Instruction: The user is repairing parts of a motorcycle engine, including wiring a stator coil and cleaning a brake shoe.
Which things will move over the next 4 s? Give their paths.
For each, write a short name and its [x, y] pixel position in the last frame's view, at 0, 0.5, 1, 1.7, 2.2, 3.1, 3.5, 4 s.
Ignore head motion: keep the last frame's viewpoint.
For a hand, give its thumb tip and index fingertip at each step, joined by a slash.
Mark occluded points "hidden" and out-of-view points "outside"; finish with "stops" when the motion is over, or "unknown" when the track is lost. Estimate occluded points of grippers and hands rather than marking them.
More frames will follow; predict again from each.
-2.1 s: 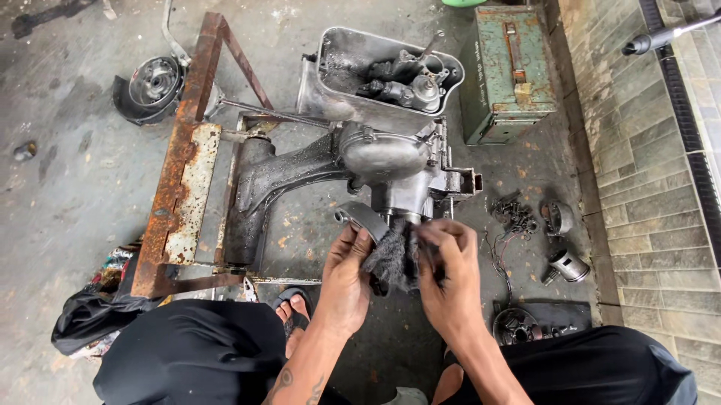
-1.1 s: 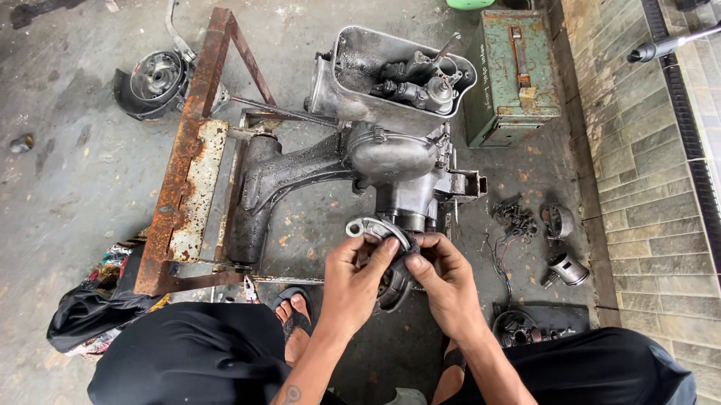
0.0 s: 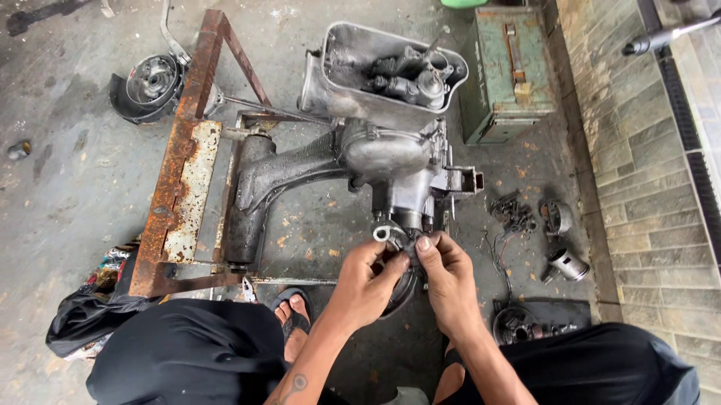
curved metal brake shoe: [408, 254] [410, 263] [359, 220] [360, 224] [322, 259] [327, 272] [325, 275] [336, 267]
dark gray cleaning rag: [420, 245] [432, 239] [378, 256] [388, 267] [397, 272] [359, 244] stops
left hand: [410, 255]/[413, 260] [410, 254]/[409, 266] [355, 222]/[353, 224] [351, 224]/[350, 225] [331, 222]/[351, 238] [339, 252]/[350, 263] [334, 253]/[343, 269] [346, 253]/[345, 282]
right hand: [425, 240]/[426, 258] [424, 240]/[419, 257] [377, 267]/[382, 249] [388, 263]/[374, 263] [408, 256]/[403, 290] [350, 317]/[360, 299] [348, 313]/[355, 298] [341, 319]/[354, 307]

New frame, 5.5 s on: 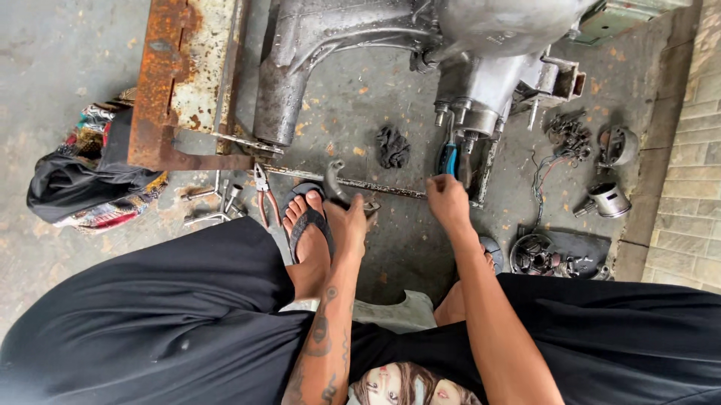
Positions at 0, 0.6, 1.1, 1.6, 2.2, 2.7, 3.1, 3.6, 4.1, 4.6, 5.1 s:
curved metal brake shoe: [340, 194] [351, 176] [348, 180] [335, 176] [333, 187] [356, 190] [363, 187] [349, 181] [347, 185] [350, 178] [342, 172]
blue and black handled screwdriver: [448, 153] [447, 147] [434, 157] [424, 193] [385, 226] [390, 218] [393, 218] [400, 220] [409, 225] [425, 166] [410, 204]
left hand: [359, 195]/[343, 195] [376, 174]/[372, 174] [379, 178]/[374, 177] [367, 174]/[362, 166] [371, 177]/[349, 186] [385, 180]/[368, 195] [389, 180]/[374, 197] [381, 176]/[365, 189] [377, 177]/[363, 189] [383, 173]/[369, 178] [370, 168]/[356, 168]
right hand: [421, 183]/[424, 186] [437, 170]/[457, 159] [432, 174]/[450, 166] [416, 201]/[415, 187] [389, 223]/[373, 231] [391, 223]/[375, 231] [393, 220]/[376, 229] [403, 209]/[384, 216] [408, 205]/[397, 224] [422, 178]/[432, 169] [408, 207]/[402, 209]

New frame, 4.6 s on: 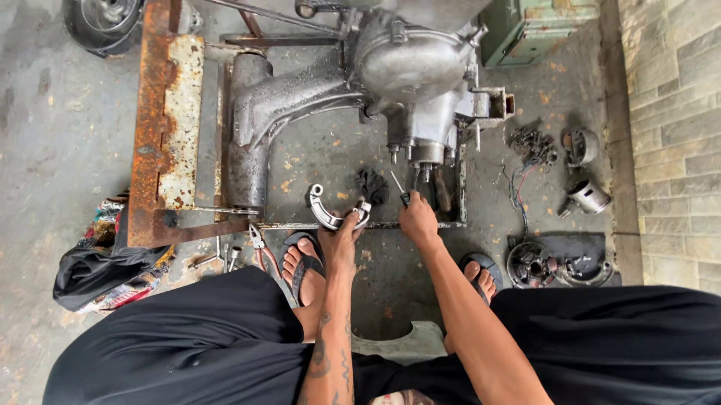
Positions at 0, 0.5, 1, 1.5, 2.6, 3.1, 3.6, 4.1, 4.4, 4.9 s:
curved metal brake shoe: [329, 218] [323, 215] [332, 212] [336, 214] [334, 218] [334, 217] [355, 211] [455, 237] [507, 239] [486, 221]
blue and black handled screwdriver: [403, 195] [388, 232] [371, 240] [376, 236] [381, 247] [391, 185] [406, 188] stops
small metal clip: hidden hidden hidden hidden hidden [362, 207] [391, 207] [522, 238] [574, 260] hidden
left hand: [358, 209]/[347, 215] [347, 206]/[336, 209] [360, 207]/[351, 210] [362, 211]/[359, 198] [357, 217]/[354, 206] [355, 214]/[350, 210] [379, 214]/[374, 210] [476, 256]/[474, 244] [520, 257]/[515, 249] [503, 231]/[490, 224]
right hand: [403, 206]/[412, 196] [386, 235]/[382, 238] [373, 241]/[361, 250] [381, 235]/[371, 242] [383, 240]/[376, 251] [390, 200]/[400, 194] [393, 207]/[391, 198] [516, 237]/[513, 235] [571, 256]/[572, 253] [550, 251]/[546, 244]

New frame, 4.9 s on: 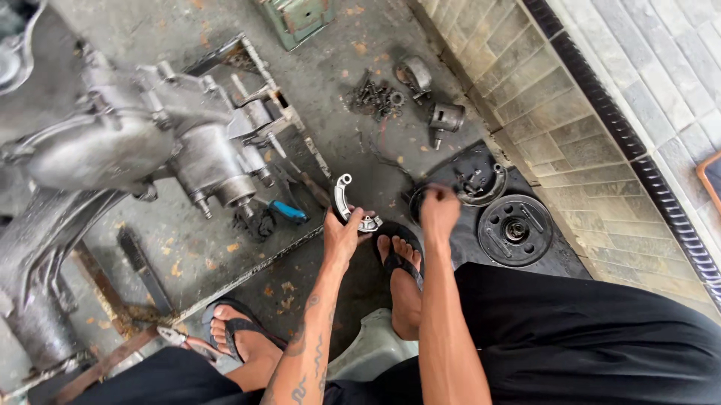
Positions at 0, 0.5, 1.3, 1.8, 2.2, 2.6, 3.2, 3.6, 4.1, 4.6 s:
curved metal brake shoe: [346, 210] [274, 254] [277, 253] [241, 261] [222, 279] [215, 259] [219, 273] [231, 252] [223, 276] [188, 268]
dark gray cleaning rag: [257, 223] [257, 223] [257, 223] [257, 223] [263, 222] [253, 280] [273, 245] [264, 251] [239, 247] [228, 262]
blue and black handled screwdriver: [285, 209] [285, 209] [285, 209] [260, 218] [217, 239] stops
left hand: [365, 211]/[354, 209] [274, 256]/[276, 260] [270, 260]/[264, 246] [239, 267]/[239, 267] [214, 286]/[230, 282] [213, 270]/[232, 269] [203, 262]/[221, 247] [227, 261]/[236, 247] [197, 269]/[236, 263] [172, 270]/[207, 255]
right hand: [433, 193]/[428, 189] [303, 248]/[307, 245] [303, 253]/[297, 238] [291, 231]/[292, 221] [261, 230]/[263, 222] [233, 288]/[245, 296] [268, 241]/[261, 247] [247, 268]/[255, 258] [232, 249]/[230, 245] [218, 279]/[216, 268]

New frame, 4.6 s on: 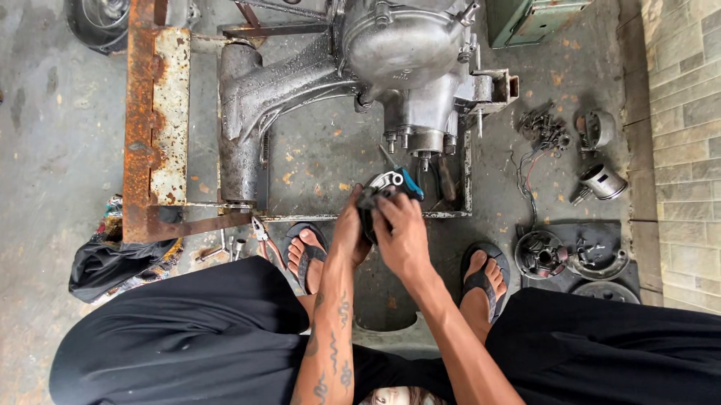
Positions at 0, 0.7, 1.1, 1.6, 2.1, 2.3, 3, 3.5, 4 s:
curved metal brake shoe: [375, 189] [378, 199] [364, 208] [358, 212] [370, 209] [358, 205] [366, 203] [380, 209] [384, 207]
dark gray cleaning rag: [376, 201] [383, 199] [381, 242] [389, 210] [382, 213] [367, 234] [404, 228] [392, 240] [399, 203]
left hand: [373, 184]/[387, 188] [361, 188]/[378, 194] [357, 186]/[377, 189] [355, 188]/[369, 201] [364, 193]/[376, 202] [349, 188]/[369, 192] [344, 188]/[367, 187] [348, 192]/[359, 190] [382, 205]/[388, 200]
right hand: [378, 212]/[379, 202] [377, 206]/[383, 190] [378, 252]/[380, 248] [385, 225]/[382, 223] [377, 223]/[376, 217] [368, 242]/[366, 232] [414, 226]/[407, 221] [396, 229]/[397, 229] [403, 215]/[411, 194]

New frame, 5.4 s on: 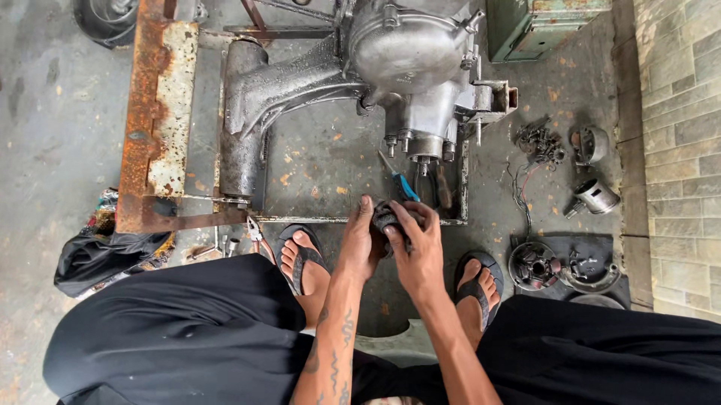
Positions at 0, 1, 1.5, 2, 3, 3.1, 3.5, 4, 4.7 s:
curved metal brake shoe: [380, 223] [357, 214] [346, 221] [359, 231] [384, 236] [385, 234] [381, 231] [380, 248] [388, 219]
dark gray cleaning rag: [389, 217] [384, 225] [397, 220] [395, 239] [398, 221] [403, 225] [413, 206] [413, 227] [418, 208]
left hand: [370, 192]/[380, 196] [320, 194]/[344, 191] [304, 197]/[323, 182] [340, 180]/[380, 178] [394, 235]/[402, 193] [393, 243]/[406, 195] [388, 241]/[399, 197] [389, 252]/[395, 213] [389, 228]/[390, 192]
right hand: [384, 228]/[387, 203] [385, 239]/[391, 234] [404, 233]/[404, 218] [415, 231]/[405, 238] [413, 212]/[412, 201] [403, 218]/[406, 206] [428, 210]/[407, 197] [414, 217]/[412, 241] [435, 204]/[422, 214]

